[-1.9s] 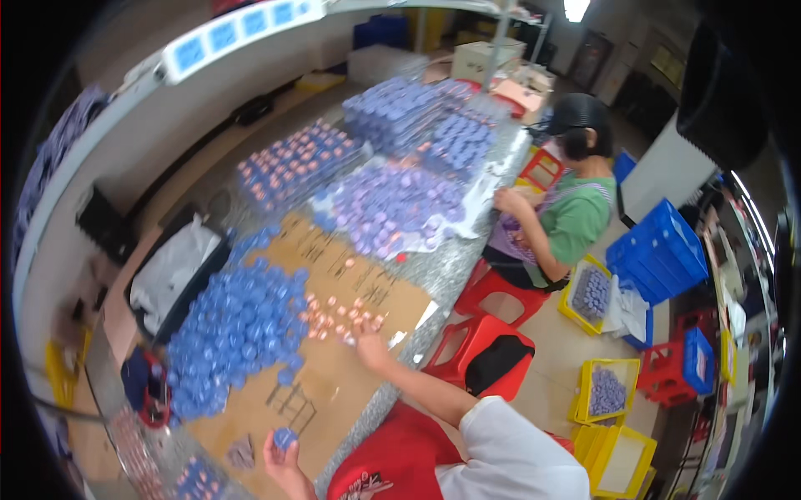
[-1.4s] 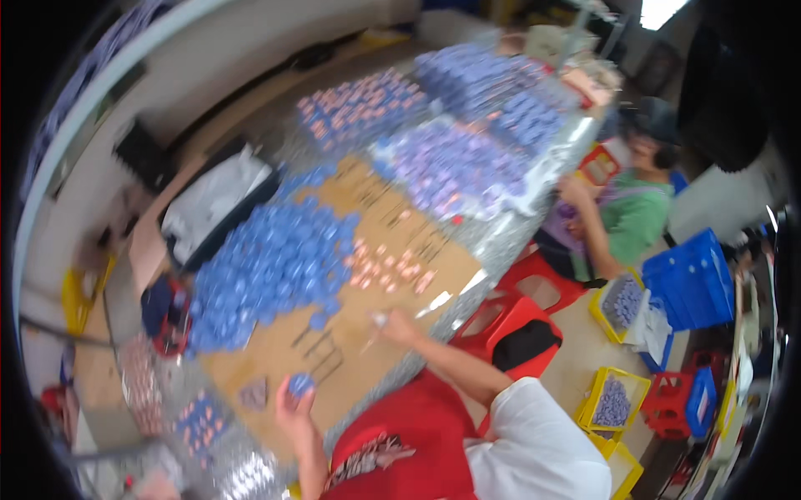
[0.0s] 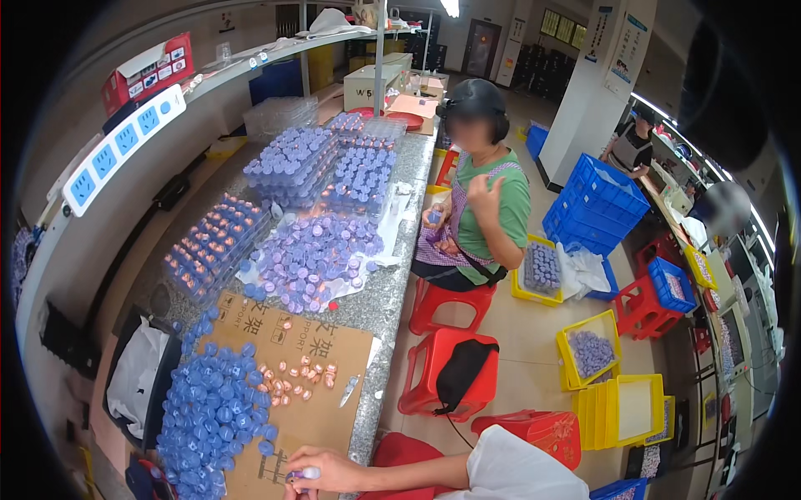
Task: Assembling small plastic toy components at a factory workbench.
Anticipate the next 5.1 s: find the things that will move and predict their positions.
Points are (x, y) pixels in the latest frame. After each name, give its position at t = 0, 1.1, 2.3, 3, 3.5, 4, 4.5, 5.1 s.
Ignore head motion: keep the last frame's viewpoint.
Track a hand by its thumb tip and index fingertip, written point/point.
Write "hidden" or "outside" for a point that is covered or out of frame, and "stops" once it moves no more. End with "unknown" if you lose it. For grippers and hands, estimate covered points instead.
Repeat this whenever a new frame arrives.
white glue bottle: (308, 472) (301, 449) hidden (312, 423) (284, 445) (299, 499) (293, 486) (305, 468)
blue round plastic cap: hidden hidden hidden (270, 429) (236, 480) outside outside outside
small orange toy figure: hidden hidden hidden (270, 432) hidden hidden hidden outside
left hand: (290, 487)/(293, 472) (305, 430)/(300, 416) (307, 423)/(294, 408) (287, 436)/(281, 414) (276, 463)/(262, 446) outside outside outside
right hand: (301, 486)/(293, 471) (296, 472)/(289, 457) (287, 465)/(286, 458) (296, 450)/(279, 415) (281, 474)/(259, 438) outside outside/(287, 493) (307, 478)/(289, 467)

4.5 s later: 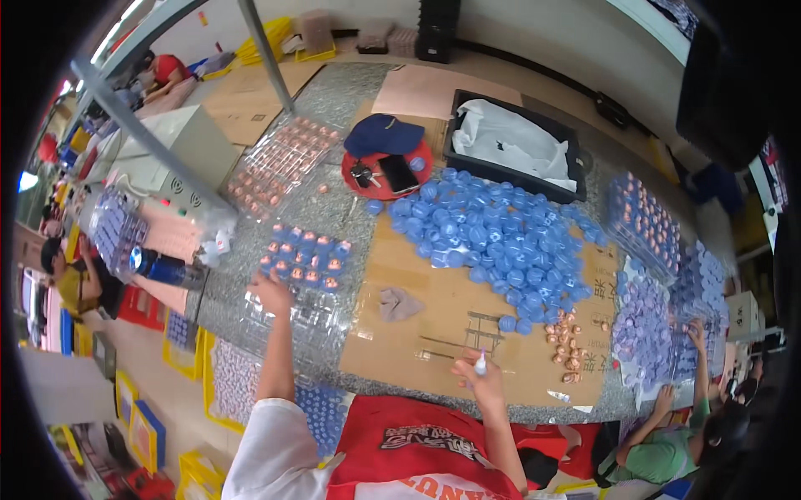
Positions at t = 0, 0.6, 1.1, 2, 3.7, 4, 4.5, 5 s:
white glue bottle: (481, 365) (515, 385) (570, 393) (576, 426) hidden (521, 341) (508, 347) (535, 409)
blue round plastic cap: (340, 333) (271, 294) stops
blue round plastic cap: hidden (383, 238) (511, 357) (521, 394) (483, 364) (486, 362) (489, 360) (506, 375)
left hand: (289, 270)/(280, 264) (380, 247)/(372, 232) (503, 365)/(514, 334) (512, 410)/(523, 375) (478, 381)/(471, 358) (498, 373)/(491, 355) (489, 372)/(491, 345) (506, 390)/(512, 361)
right hand: (457, 364)/(462, 352) (502, 386)/(511, 366) (562, 396)/(570, 375) (562, 424)/(572, 413) (540, 341)/(553, 334) (514, 348)/(516, 348) (509, 354)/(507, 355) (523, 396)/(528, 388)

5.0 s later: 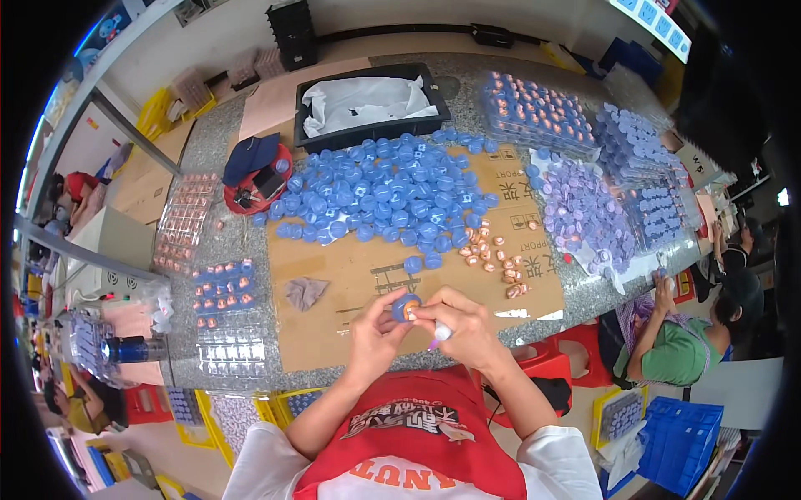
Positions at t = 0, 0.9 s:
white glue bottle: (442, 331) (462, 332)
blue round plastic cap: (404, 307) (431, 319)
small orange toy figure: (411, 310) (427, 324)
left hand: (412, 323)/(404, 292) (421, 323)/(428, 303)
right hand: (422, 321)/(419, 311) (427, 341)/(444, 298)

